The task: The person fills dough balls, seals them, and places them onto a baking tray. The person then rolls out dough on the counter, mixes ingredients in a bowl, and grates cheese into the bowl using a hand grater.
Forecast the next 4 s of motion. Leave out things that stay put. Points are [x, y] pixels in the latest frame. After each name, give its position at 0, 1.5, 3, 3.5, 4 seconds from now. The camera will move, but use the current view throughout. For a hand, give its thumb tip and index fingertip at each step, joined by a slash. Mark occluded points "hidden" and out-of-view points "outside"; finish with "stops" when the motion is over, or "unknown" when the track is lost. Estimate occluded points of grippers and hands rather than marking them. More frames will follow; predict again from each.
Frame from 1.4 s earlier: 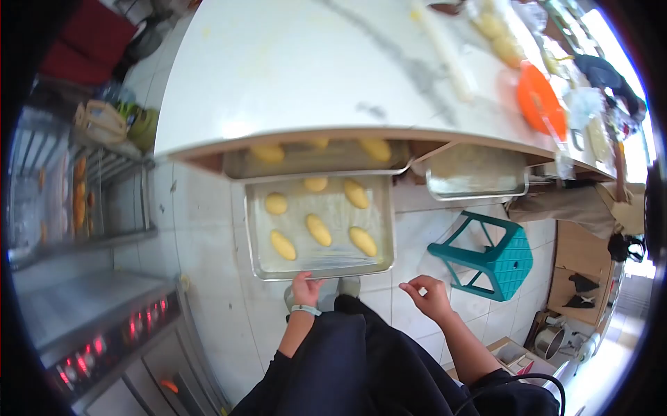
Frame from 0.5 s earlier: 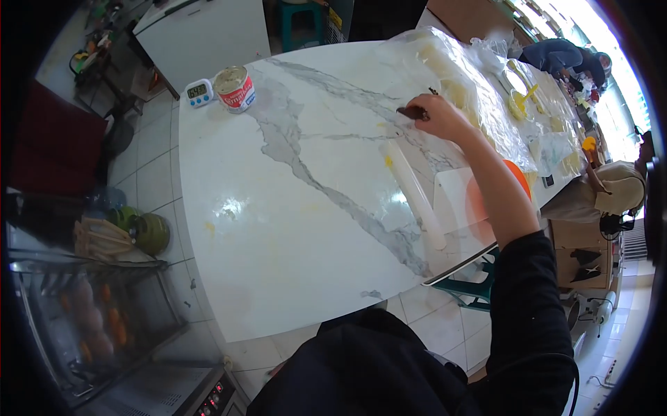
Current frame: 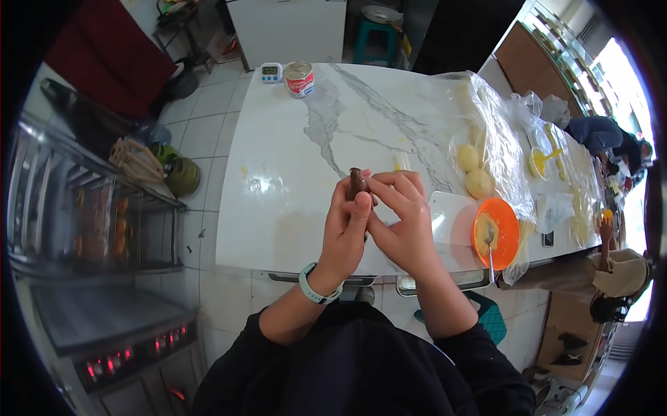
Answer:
metal baking tray with dough buns: [323, 279] [323, 279] [315, 308] [316, 309] [321, 308]
chocolate piping bag: [357, 185] [335, 200] hidden hidden hidden
left hand: [371, 202]/[367, 173] [364, 197]/[357, 179] [320, 368]/[316, 363] stops
right hand: [366, 201]/[369, 178] [441, 231]/[434, 190] [348, 292]/[352, 283] [357, 304]/[354, 290] [356, 309]/[358, 297]

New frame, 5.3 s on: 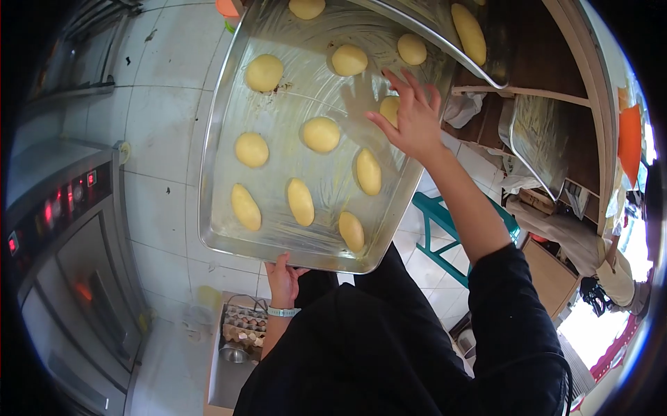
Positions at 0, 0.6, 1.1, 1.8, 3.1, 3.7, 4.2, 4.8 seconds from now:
metal baking tray with dough buns: [318, 127] [317, 128] [317, 137] [316, 120] [327, 100] [328, 101] [326, 104] [321, 141]
left hand: [285, 251]/[279, 239] [285, 251]/[279, 239] [289, 250]/[281, 237] [288, 243]/[281, 230] [295, 200]/[282, 187] [294, 199]/[284, 187] [297, 205]/[286, 195] [293, 269]/[286, 258]
right hand: [370, 112]/[393, 76] [335, 117]/[353, 71] [250, 127]/[259, 73] [290, 141]/[295, 106] unknown

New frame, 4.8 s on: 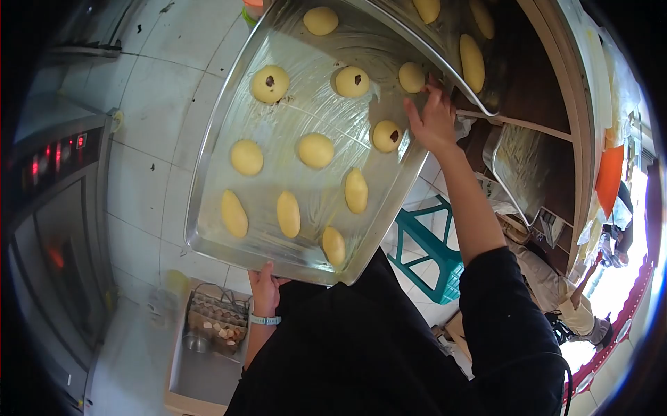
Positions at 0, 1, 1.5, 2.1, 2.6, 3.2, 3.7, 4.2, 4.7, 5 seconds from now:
metal baking tray with dough buns: [313, 140] [314, 139] [314, 136] [314, 128] [332, 84] [357, 91] [347, 88] [347, 88] hidden hidden
left hand: [268, 260]/[262, 249] [269, 260]/[266, 255] [271, 261]/[263, 253] [270, 247]/[265, 239] [324, 122]/[321, 111] [382, 79]/[369, 65] [411, 189]/[376, 154] unknown
right hand: [409, 100]/[428, 84] [306, 59]/[330, 25] [297, 69]/[315, 38] [346, 66]/[355, 52] [507, 185]/[488, 177] [582, 295]/[583, 288] [583, 243]/[593, 230] [575, 251]/[585, 243] [643, 253]/[632, 261] unknown

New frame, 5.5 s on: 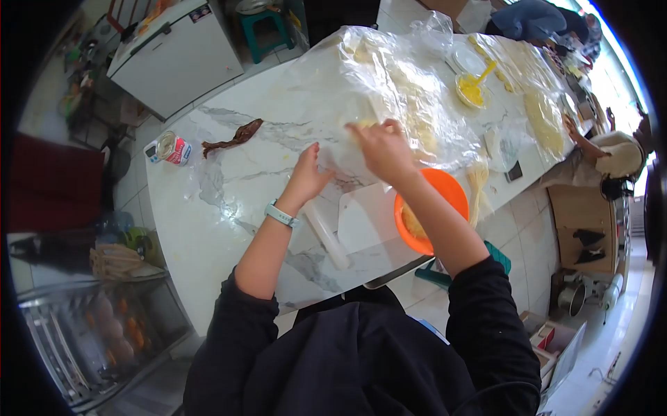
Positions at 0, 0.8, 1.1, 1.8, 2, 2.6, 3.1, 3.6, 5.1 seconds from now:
white rolling pin: [327, 235] [327, 235] [327, 235] [315, 223] [277, 246] [207, 328] [181, 346] [186, 322] [202, 309]
clear plastic sheet: [396, 102] [392, 95] [392, 95] [392, 95] [392, 95] [392, 95] [392, 95] [392, 95] [396, 64]
yellow dough ball: [362, 128] [368, 136] [361, 135] [361, 135] [361, 135] [361, 135] [361, 135] [361, 135] [336, 108]
left hand: [333, 170]/[317, 141] [365, 151]/[370, 122] [362, 162]/[354, 124] [327, 213]/[296, 204] [284, 239]/[273, 225] [205, 323]/[202, 314] [175, 346]/[176, 331] [193, 332]/[201, 324] [199, 318]/[226, 329]
right hand: [365, 137]/[356, 119] [513, 163]/[516, 152] [504, 154]/[504, 163] [386, 206]/[384, 196] [327, 233]/[318, 217] [298, 216]/[290, 208] [220, 271]/[219, 240] [218, 301]/[215, 277] [345, 113]/[330, 96]

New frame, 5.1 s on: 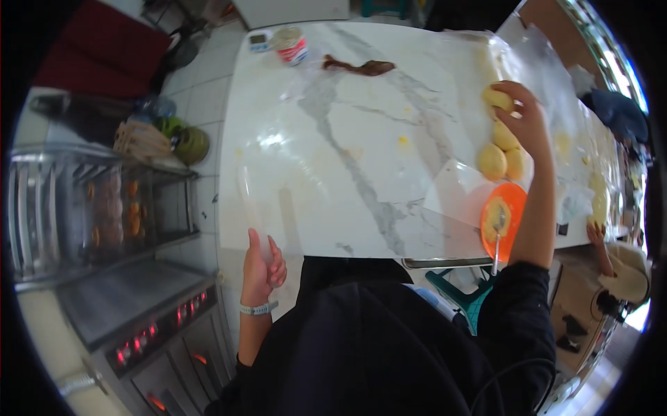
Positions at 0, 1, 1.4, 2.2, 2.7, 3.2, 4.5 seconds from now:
white rolling pin: [255, 218] [309, 155] [311, 207] [297, 227] [296, 220] [303, 221] [328, 172]
clear plastic sheet: [537, 94] [507, 110] stops
yellow dough ball: [498, 99] [308, 180] [308, 180] [289, 181] [273, 132] [280, 136] [280, 136]
left hand: [246, 227]/[272, 250] [292, 148]/[279, 151] [285, 212]/[281, 196] [268, 224]/[267, 210] [270, 224]/[267, 209] [268, 221]/[268, 206] [308, 175]/[298, 164]
right hand: [499, 106]/[496, 87] [337, 137]/[343, 146] [347, 194]/[350, 187] [285, 170]/[287, 157] [258, 162]/[257, 129] [480, 138]/[484, 135] [355, 171]/[362, 159]

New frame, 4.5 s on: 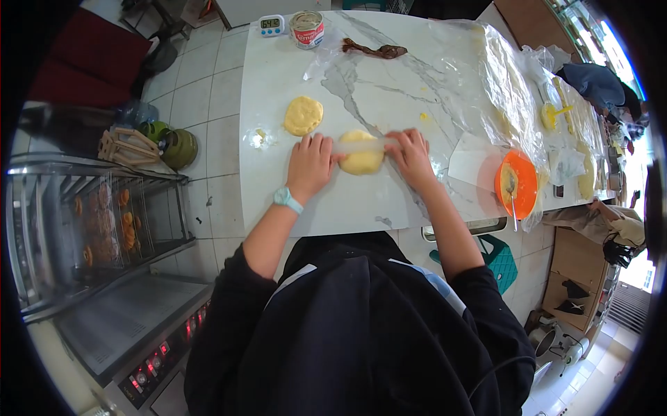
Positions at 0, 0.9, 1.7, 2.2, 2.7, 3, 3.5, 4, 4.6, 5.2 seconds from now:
white rolling pin: [362, 147] [353, 221] [353, 216] [353, 215] [451, 139] [451, 134] [439, 146] stops
yellow dough ball: [360, 152] [358, 164] [367, 127] stops
orange bowl: [516, 184] [516, 184] [516, 184] [516, 184] [516, 184] [516, 184] [515, 185] [507, 196] [479, 241] [445, 297]
metal spoon: [513, 202] [513, 202] [513, 202] [513, 202] [513, 202] [513, 202] [516, 199] [536, 199] [507, 246] [446, 320]
left hand: [339, 151]/[329, 142] [302, 215]/[312, 204] [302, 214]/[313, 202] [303, 212]/[312, 200] [342, 136]/[323, 101] [334, 118]/[322, 96] [500, 183]/[493, 164] [501, 203]/[501, 177] [465, 258]/[476, 221] [422, 317]/[437, 288]
right hand: [387, 144]/[391, 134] [360, 155]/[362, 139] [355, 166]/[362, 134] [373, 133]/[389, 99] [454, 159]/[465, 139] [459, 150]/[471, 135] [521, 211]/[521, 217] [544, 221]/[545, 211] [523, 265]/[522, 255] [449, 341]/[452, 333]

